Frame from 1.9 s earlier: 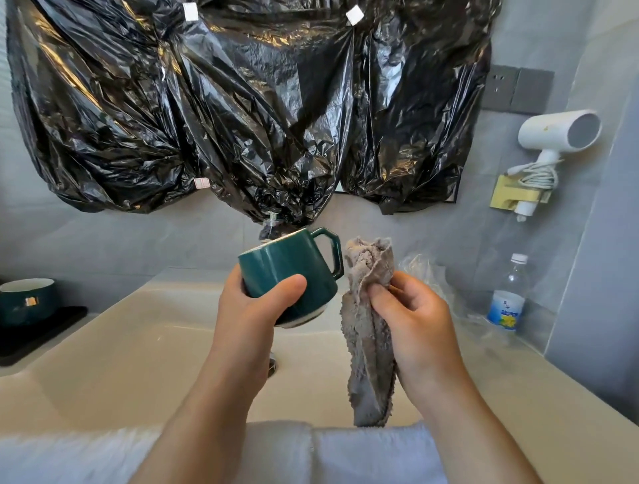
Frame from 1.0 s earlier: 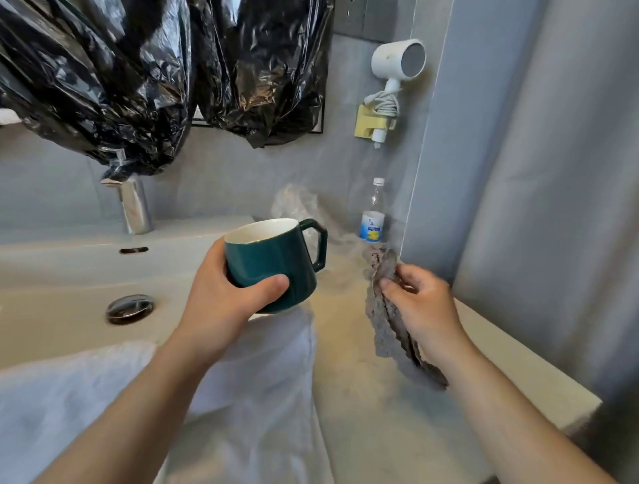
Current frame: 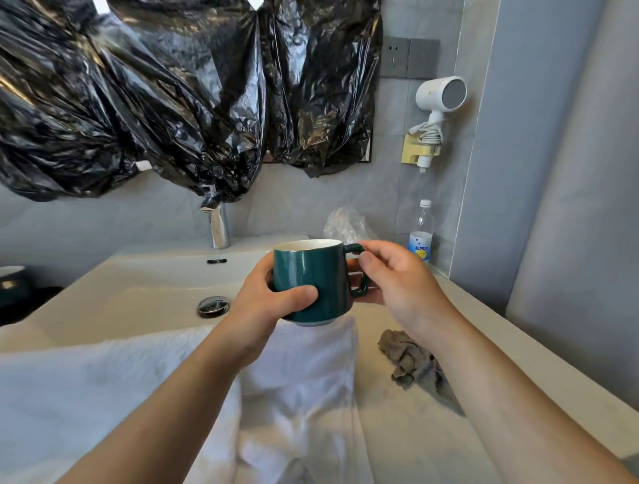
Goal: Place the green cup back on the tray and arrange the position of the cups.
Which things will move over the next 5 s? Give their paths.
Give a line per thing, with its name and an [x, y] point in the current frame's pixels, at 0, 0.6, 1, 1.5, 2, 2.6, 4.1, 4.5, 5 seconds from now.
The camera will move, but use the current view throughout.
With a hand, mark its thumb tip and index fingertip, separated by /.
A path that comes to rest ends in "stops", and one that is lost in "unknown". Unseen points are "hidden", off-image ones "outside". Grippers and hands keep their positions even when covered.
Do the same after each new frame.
large green mug: [313, 280] [250, 243] [195, 167] [7, 164] outside outside outside outside outside
left hand: [316, 298]/[311, 258] [238, 245]/[238, 230] [180, 153]/[187, 158] [2, 173]/outside outside outside outside outside outside
right hand: [362, 254]/[346, 246] [293, 229]/[278, 226] [240, 153]/[227, 155] [66, 155]/[47, 151] outside outside outside outside outside/[28, 272]

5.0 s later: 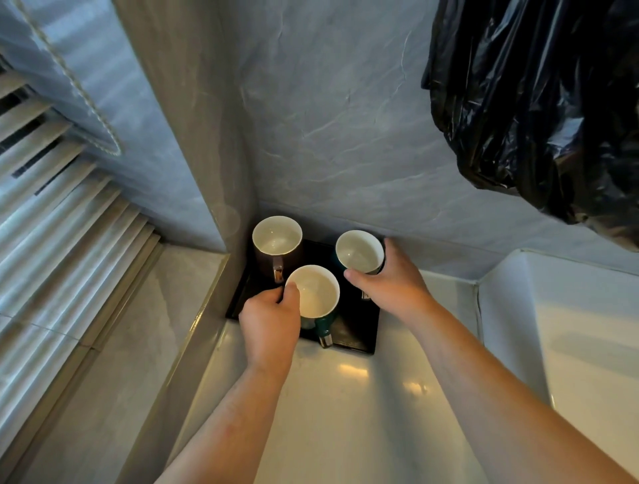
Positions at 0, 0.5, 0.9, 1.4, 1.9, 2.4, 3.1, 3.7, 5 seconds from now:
left hand: [291, 284]/[298, 315] [292, 281]/[301, 314] [299, 279]/[310, 297] [305, 287]/[309, 298] [274, 267]/[280, 268] [293, 278]/[286, 283] [327, 301]/[298, 283] [328, 315]/[289, 279] [266, 266]/[276, 276]
right hand: [344, 271]/[370, 248] [350, 280]/[368, 249] [353, 273]/[372, 246] [370, 283]/[386, 257] [370, 260]/[369, 247] [369, 258]/[368, 246] [362, 271]/[368, 247] [355, 276]/[367, 244] [355, 266]/[365, 241]

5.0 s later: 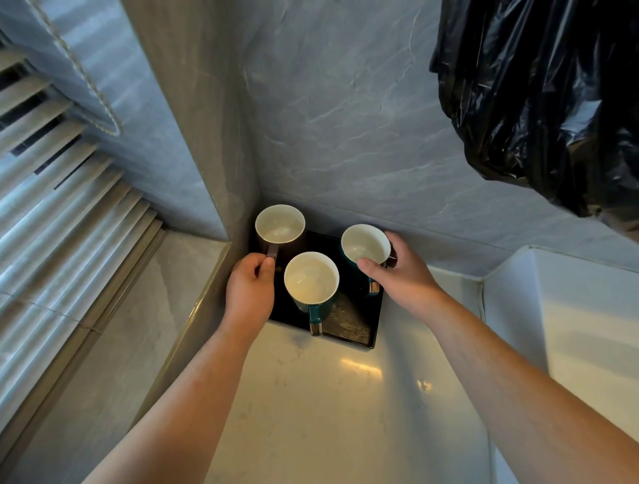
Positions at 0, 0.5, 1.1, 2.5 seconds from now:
left hand: [267, 256]/[277, 265] [276, 263]/[286, 273] [279, 260]/[285, 260] [299, 291]/[286, 280]

